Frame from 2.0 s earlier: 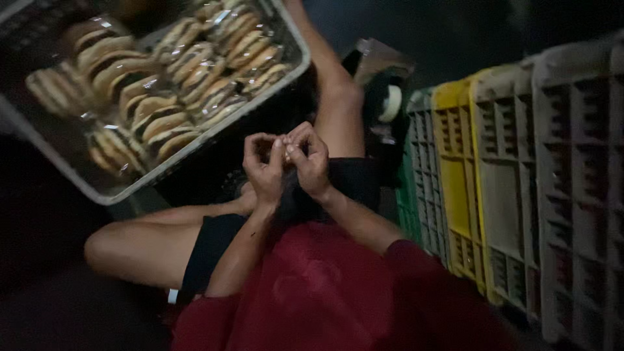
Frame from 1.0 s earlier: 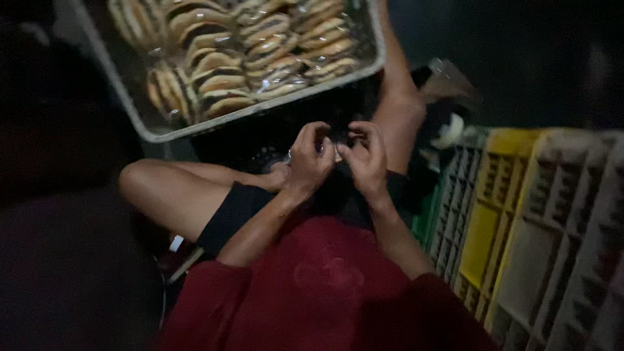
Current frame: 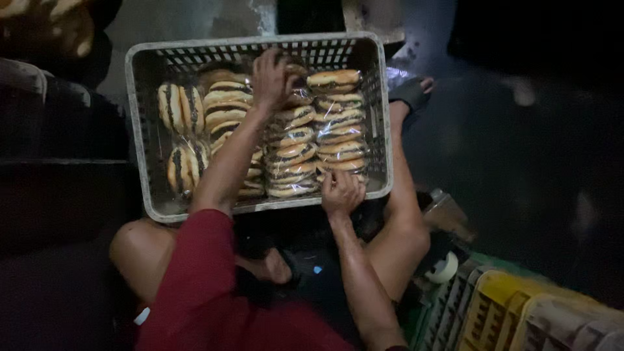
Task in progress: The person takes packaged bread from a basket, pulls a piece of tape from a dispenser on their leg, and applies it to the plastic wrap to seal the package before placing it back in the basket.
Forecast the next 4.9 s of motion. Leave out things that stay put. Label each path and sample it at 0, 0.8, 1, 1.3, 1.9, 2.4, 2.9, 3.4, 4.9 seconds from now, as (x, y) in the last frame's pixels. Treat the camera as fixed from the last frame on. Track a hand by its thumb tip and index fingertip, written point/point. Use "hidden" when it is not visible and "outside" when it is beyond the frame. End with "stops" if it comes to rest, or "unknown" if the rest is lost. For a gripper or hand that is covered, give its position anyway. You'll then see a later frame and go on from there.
plastic-wrapped filled bun: (289, 73) (302, 228) (306, 275) (300, 288) (300, 324) (308, 309) (345, 312) (352, 312) (279, 63)
left hand: (294, 75)/(285, 57) (293, 242)/(291, 206) (282, 286)/(293, 243) (303, 300)/(307, 272) (304, 275)/(312, 262) (314, 276)/(314, 267) (334, 278)/(332, 270) (346, 277)/(346, 267) (281, 68)/(283, 45)
right hand: (327, 172)/(332, 171) (327, 221)/(320, 209) (345, 246)/(333, 249) (341, 257)/(333, 266) (319, 290)/(318, 291) (324, 276)/(325, 268) (384, 290)/(381, 289) (428, 309)/(430, 310) (322, 156)/(327, 160)

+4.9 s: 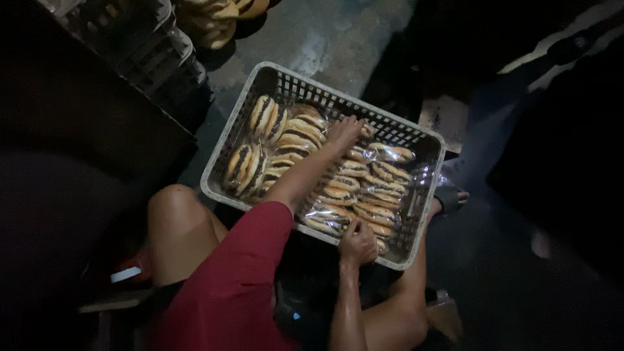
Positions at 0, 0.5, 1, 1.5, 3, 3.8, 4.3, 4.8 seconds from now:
plastic-wrapped filled bun: (359, 131) (345, 141) stops
plastic-wrapped filled bun: (271, 212) (271, 212) (309, 253) (300, 271) (299, 333) (318, 323) (323, 342) (319, 324)
piece of clear tape: hidden hidden hidden hidden hidden hidden outside (330, 331)
left hand: (353, 135)/(364, 120) (304, 205)/(301, 192) (290, 262)/(304, 255) (301, 284)/(303, 239) (310, 309)/(317, 304) (324, 306)/(326, 300) (334, 328)/(343, 319) (324, 309)/(331, 297)
right hand: (357, 219)/(357, 225) (358, 221)/(358, 228) (332, 239)/(317, 238) (328, 264)/(327, 259) (322, 304)/(323, 306) (335, 316)/(335, 319) outside (335, 344)/(338, 339)

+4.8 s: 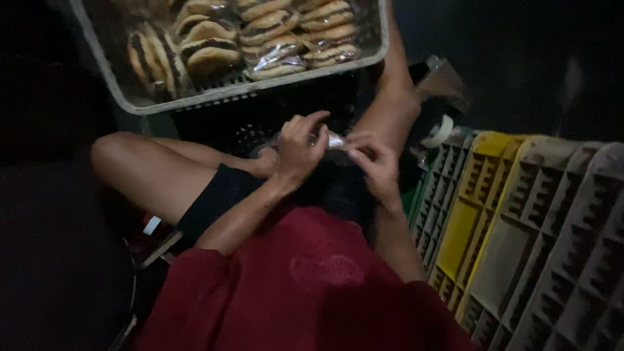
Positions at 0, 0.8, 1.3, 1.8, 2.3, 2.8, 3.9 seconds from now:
plastic-wrapped filled bun: (330, 144) (230, 41) (215, 67) (221, 68) (227, 69) stops
plastic-wrapped filled bun: (212, 59) (212, 59) (212, 59) (204, 25) (276, 116) (322, 118) (311, 147)
left hand: (325, 128)/(326, 113) (232, 51)/(214, 22) (233, 62)/(227, 51) (204, 44)/(188, 24) (260, 121)/(265, 90) (287, 141)/(292, 79) (303, 112)/(309, 100)
right hand: (353, 150)/(354, 146) (290, 45)/(292, 45) (216, 25)/outside (241, 80)/(233, 77) (424, 126)/(418, 120) (365, 94)/(345, 84) (322, 121)/(318, 117)

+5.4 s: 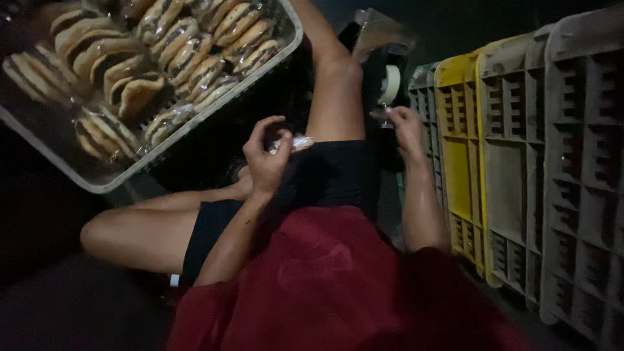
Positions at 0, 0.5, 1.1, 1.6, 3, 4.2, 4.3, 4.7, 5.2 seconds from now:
plastic-wrapped filled bun: (293, 145) (282, 148) (253, 138) (157, 101) (151, 101) stops
plastic-wrapped filled bun: (138, 95) (138, 95) (138, 95) (138, 95) (248, 142) (260, 150) (260, 144) (273, 149) (288, 138)
piece of clear tape: (384, 115) (319, 140) hidden hidden hidden hidden hidden hidden hidden
left hand: (286, 134)/(280, 119) (274, 136)/(268, 123) (239, 124)/(224, 108) (152, 93)/(139, 79) (255, 162)/(243, 123) (244, 131)/(234, 119) (240, 131)/(231, 121) (260, 131)/(263, 132) (282, 124)/(275, 113)
right hand: (388, 114)/(386, 118) (330, 143)/(330, 141) (255, 137)/(253, 125) (132, 42)/(123, 31) (253, 89)/(259, 109) (256, 125)/(254, 125) (255, 128)/(253, 125) (273, 130)/(277, 134) (389, 116)/(390, 122)

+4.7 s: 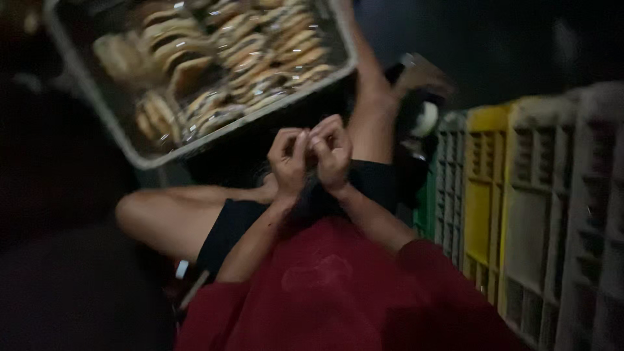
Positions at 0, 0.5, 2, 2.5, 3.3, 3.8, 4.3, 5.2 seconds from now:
plastic-wrapped filled bun: (310, 156) (325, 149) (185, 83) (194, 88) stops
plastic-wrapped filled bun: (190, 73) (190, 73) (190, 73) (178, 49) (277, 145) (275, 148) (273, 162) (299, 150)
left hand: (304, 135)/(307, 137) (323, 135)/(318, 124) (192, 76)/(177, 61) (183, 57)/(166, 41) (261, 124)/(257, 109) (259, 139)/(256, 121) (264, 143)/(260, 121) (292, 132)/(288, 128)
right hand: (315, 136)/(319, 141) (420, 147)/(419, 153) (252, 74)/(262, 75) (256, 75)/(263, 73) (280, 105)/(280, 112) (289, 109)/(292, 121) (271, 137)/(274, 132) (302, 131)/(304, 128)

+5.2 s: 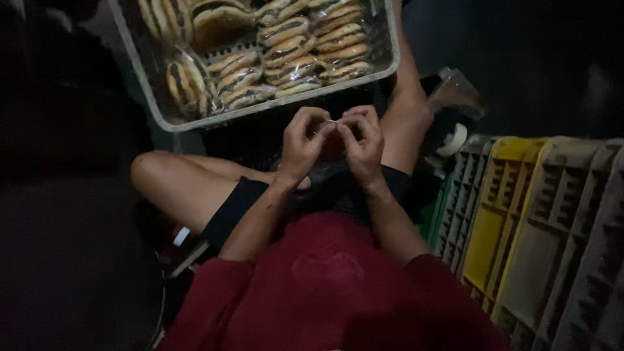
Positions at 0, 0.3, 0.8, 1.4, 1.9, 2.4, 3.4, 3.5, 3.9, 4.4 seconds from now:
plastic-wrapped filled bun: (332, 141) (354, 145) (357, 151) (343, 145) (296, 70) (212, 27) (206, 40) stops
plastic-wrapped filled bun: (222, 21) (222, 21) (222, 21) (222, 21) (222, 21) (222, 21) (312, 107) (311, 115) (313, 122) (323, 140)
piece of clear tape: hidden hidden (435, 171) (352, 140) hidden hidden hidden hidden hidden hidden
left hand: (327, 122)/(324, 117) (348, 128)/(348, 124) (356, 140)/(357, 126) (341, 135)/(339, 123) (306, 92)/(292, 62) (236, 33)/(210, 11) (259, 129)/(285, 87) (297, 128)/(299, 90) (303, 121)/(309, 105) (322, 127)/(321, 119)
right hand: (338, 123)/(340, 121) (364, 134)/(367, 138) (438, 173)/(435, 177) (352, 141)/(357, 132) (321, 74)/(326, 70) outside (333, 73)/(328, 88) (328, 79)/(325, 90) (325, 112)/(319, 106) (329, 110)/(331, 111)

